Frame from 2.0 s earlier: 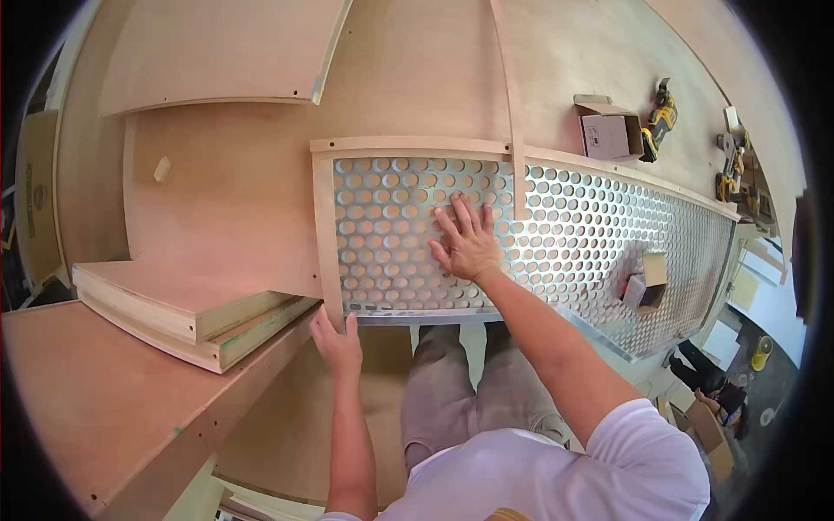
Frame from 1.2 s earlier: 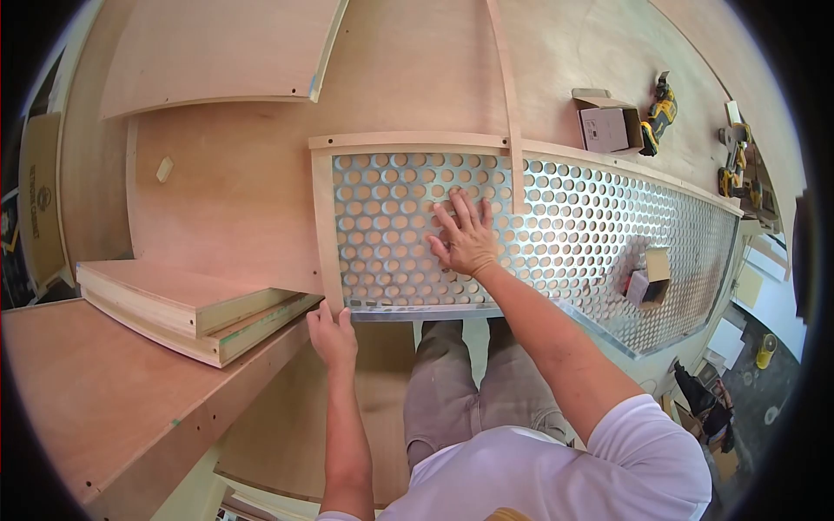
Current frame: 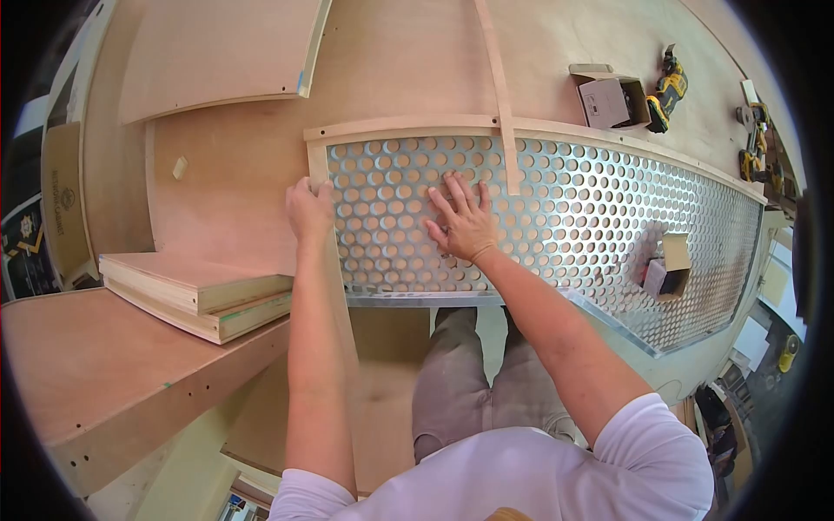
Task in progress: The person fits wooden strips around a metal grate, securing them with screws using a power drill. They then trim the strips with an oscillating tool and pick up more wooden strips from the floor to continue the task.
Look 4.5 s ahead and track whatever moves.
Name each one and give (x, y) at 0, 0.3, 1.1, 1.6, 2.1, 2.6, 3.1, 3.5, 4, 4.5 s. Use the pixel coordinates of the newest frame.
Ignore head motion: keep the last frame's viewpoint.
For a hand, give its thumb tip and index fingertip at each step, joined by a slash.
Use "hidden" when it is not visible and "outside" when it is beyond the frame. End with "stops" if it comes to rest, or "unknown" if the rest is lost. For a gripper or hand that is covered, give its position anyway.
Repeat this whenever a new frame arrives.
yellow and black power drill: (755, 154) (755, 154) (755, 154) (755, 154) (755, 154) (755, 154) (755, 154) (755, 154) (753, 168) (681, 303)
left hand: (328, 182)/(310, 182) (329, 184)/(311, 183) (328, 159)/(315, 171) (328, 160)/(319, 170) (325, 160)/(310, 165) (379, 156)/(342, 140) (674, 194)/(685, 173) (692, 175)/(695, 149) (692, 175)/(692, 150) (677, 170)/(681, 164)
right hand: (431, 222)/(432, 190) (432, 222)/(433, 191) (430, 224)/(431, 190) (430, 223)/(431, 190) (431, 223)/(432, 190) (496, 271)/(500, 251) (717, 211)/(709, 212) (767, 184)/(762, 177) (772, 173)/(768, 166) (701, 305)/(694, 281)

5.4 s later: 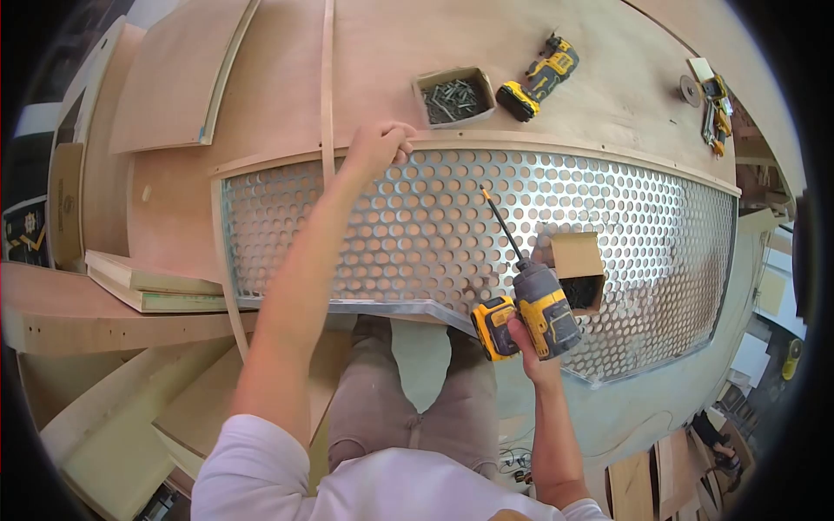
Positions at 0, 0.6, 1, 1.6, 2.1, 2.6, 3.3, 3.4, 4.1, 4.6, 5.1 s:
flat wooden strip: (228, 284) (228, 284) (228, 284) (228, 284) (228, 284) (228, 284) (226, 263) stops
long thin wooden strip: (327, 89) (327, 89) (327, 89) (327, 89) (327, 89) (304, 94) hidden hidden hidden hidden hidden
yellow and black power drill: (532, 319) (445, 290) (438, 278) (449, 269) (460, 281) stops
screw: (412, 139) (335, 194) (321, 190) (328, 156) (359, 168) (374, 171) hidden hidden hidden hidden hidden
left hand: (409, 137)/(413, 134) (329, 185)/(337, 179) (312, 180)/(322, 172) (327, 154)/(328, 141) (343, 178)/(361, 168) (299, 194)/(287, 182) (241, 365)/(230, 357) (241, 366)/(232, 359) (235, 371)/(234, 365) (243, 362)/(233, 353) (229, 329)/(222, 320)
right hand: (509, 326)/(514, 313) (413, 307)/(417, 292) (409, 296)/(408, 280) (425, 290)/(428, 265) (437, 293)/(447, 272) (433, 335)/(442, 331) (204, 200)/(211, 205) (202, 205)/(210, 211) (194, 207)/(202, 212) (209, 202)/(219, 210) (212, 201)/(221, 201)

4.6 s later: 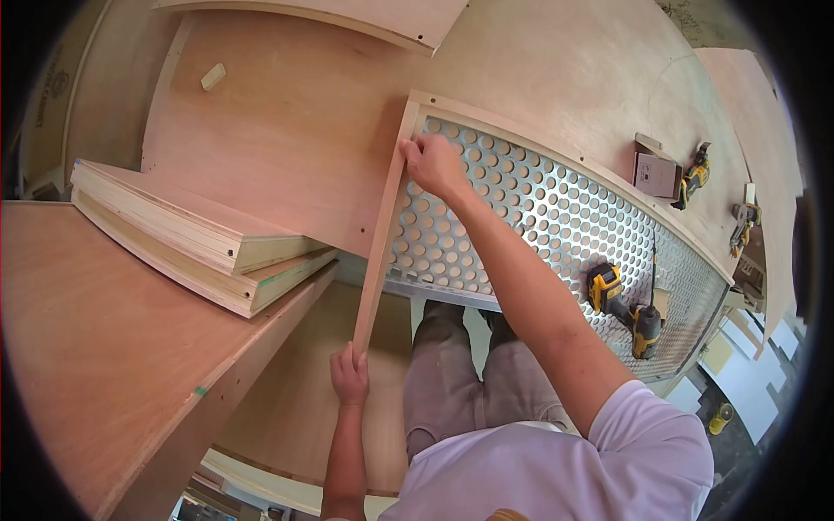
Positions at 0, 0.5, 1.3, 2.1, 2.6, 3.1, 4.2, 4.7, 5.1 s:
left hand: (363, 356)/(350, 344) (364, 319)/(353, 307) (410, 149)/(395, 137) stops
right hand: (405, 141)/(412, 158) (407, 141)/(421, 147) (418, 136)/(418, 144) (417, 129)/(416, 135) (426, 117)/(421, 105) (424, 104)/(408, 101) (427, 113)/(407, 114) (425, 111)/(409, 113) (427, 105)/(406, 108)

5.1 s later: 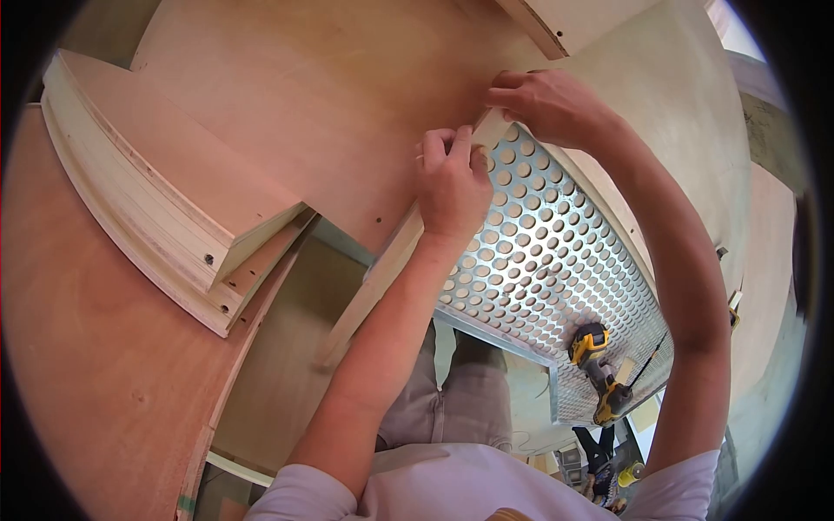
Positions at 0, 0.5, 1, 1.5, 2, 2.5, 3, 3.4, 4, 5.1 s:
flat wooden strip: (401, 247) (402, 246) (415, 229) (421, 233) (418, 239) (429, 230) (427, 230) (430, 230) (431, 219) (428, 256)
left hand: (476, 155)/(469, 130) (493, 156)/(475, 127) (493, 154)/(470, 125) (495, 148)/(472, 125) (486, 140)/(468, 123) (489, 138)/(469, 122) (490, 139)/(469, 122) (491, 138)/(470, 123) (486, 136)/(465, 125) (478, 137)/(463, 126)
right hand: (522, 111)/(498, 103) (517, 117)/(496, 104) (575, 161)/(592, 153) (577, 156)/(598, 156) (577, 155)/(597, 151) (577, 156)/(595, 147) (579, 156)/(599, 149) (580, 155)/(601, 150) (580, 160)/(597, 149) (580, 163)/(593, 154)

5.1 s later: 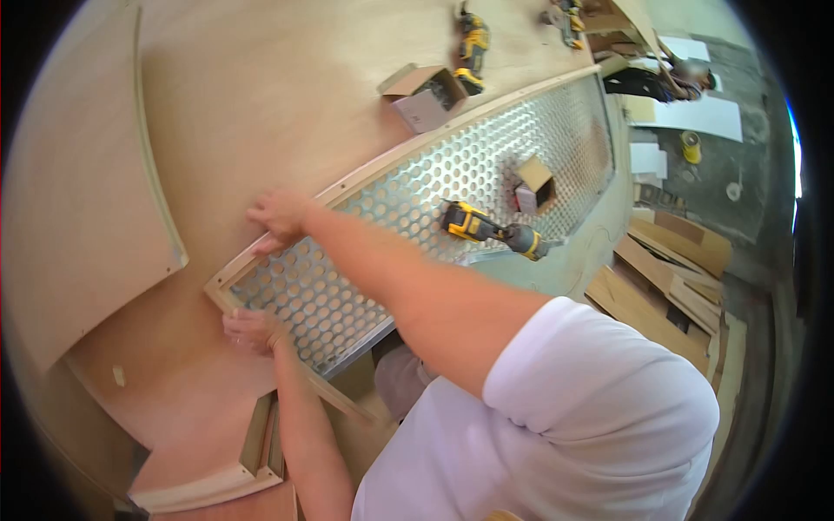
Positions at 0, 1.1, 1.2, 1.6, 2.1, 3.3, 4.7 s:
flat wooden strip: (297, 365) (270, 355) (270, 357) (272, 360) (275, 364) stops

